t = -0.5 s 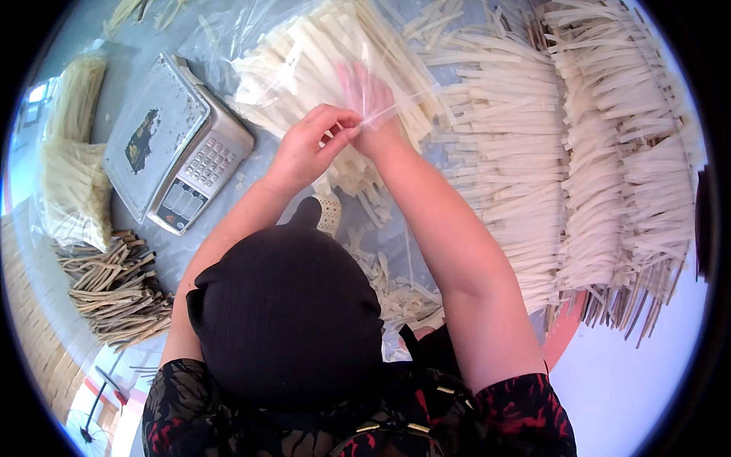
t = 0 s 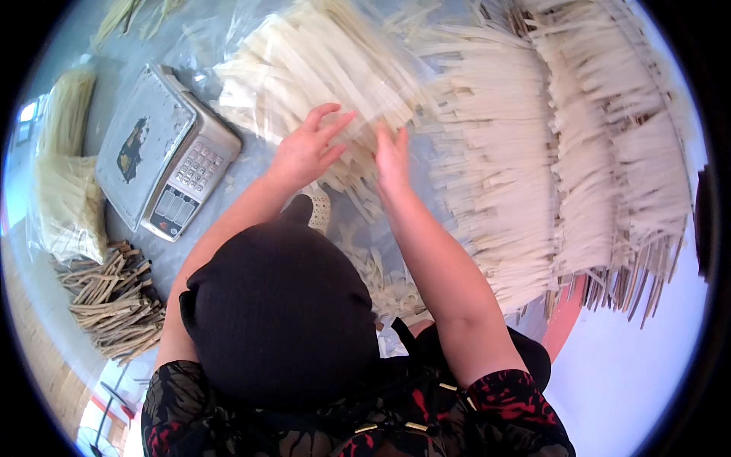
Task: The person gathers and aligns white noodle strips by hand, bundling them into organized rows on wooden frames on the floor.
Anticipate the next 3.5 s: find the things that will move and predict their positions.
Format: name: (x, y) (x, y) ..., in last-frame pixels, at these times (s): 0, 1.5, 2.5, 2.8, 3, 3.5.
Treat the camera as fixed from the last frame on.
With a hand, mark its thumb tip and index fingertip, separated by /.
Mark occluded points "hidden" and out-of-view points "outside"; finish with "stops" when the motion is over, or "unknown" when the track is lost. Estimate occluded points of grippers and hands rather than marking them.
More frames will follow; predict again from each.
dark stick draped with white noodles: hidden (653, 122) (653, 122) (649, 121) (640, 126) (633, 130)
left hand: (338, 149)/(347, 124) (509, 394)/(493, 375) (612, 278)/(614, 274) (614, 265)/(618, 264) (614, 255)/(616, 255) (613, 240)/(616, 240)
right hand: (379, 126)/(403, 123) (566, 295)/(573, 278) (681, 210)/(689, 201) (684, 215)/(693, 203) (680, 214)/(687, 202) (666, 229)/(676, 229)

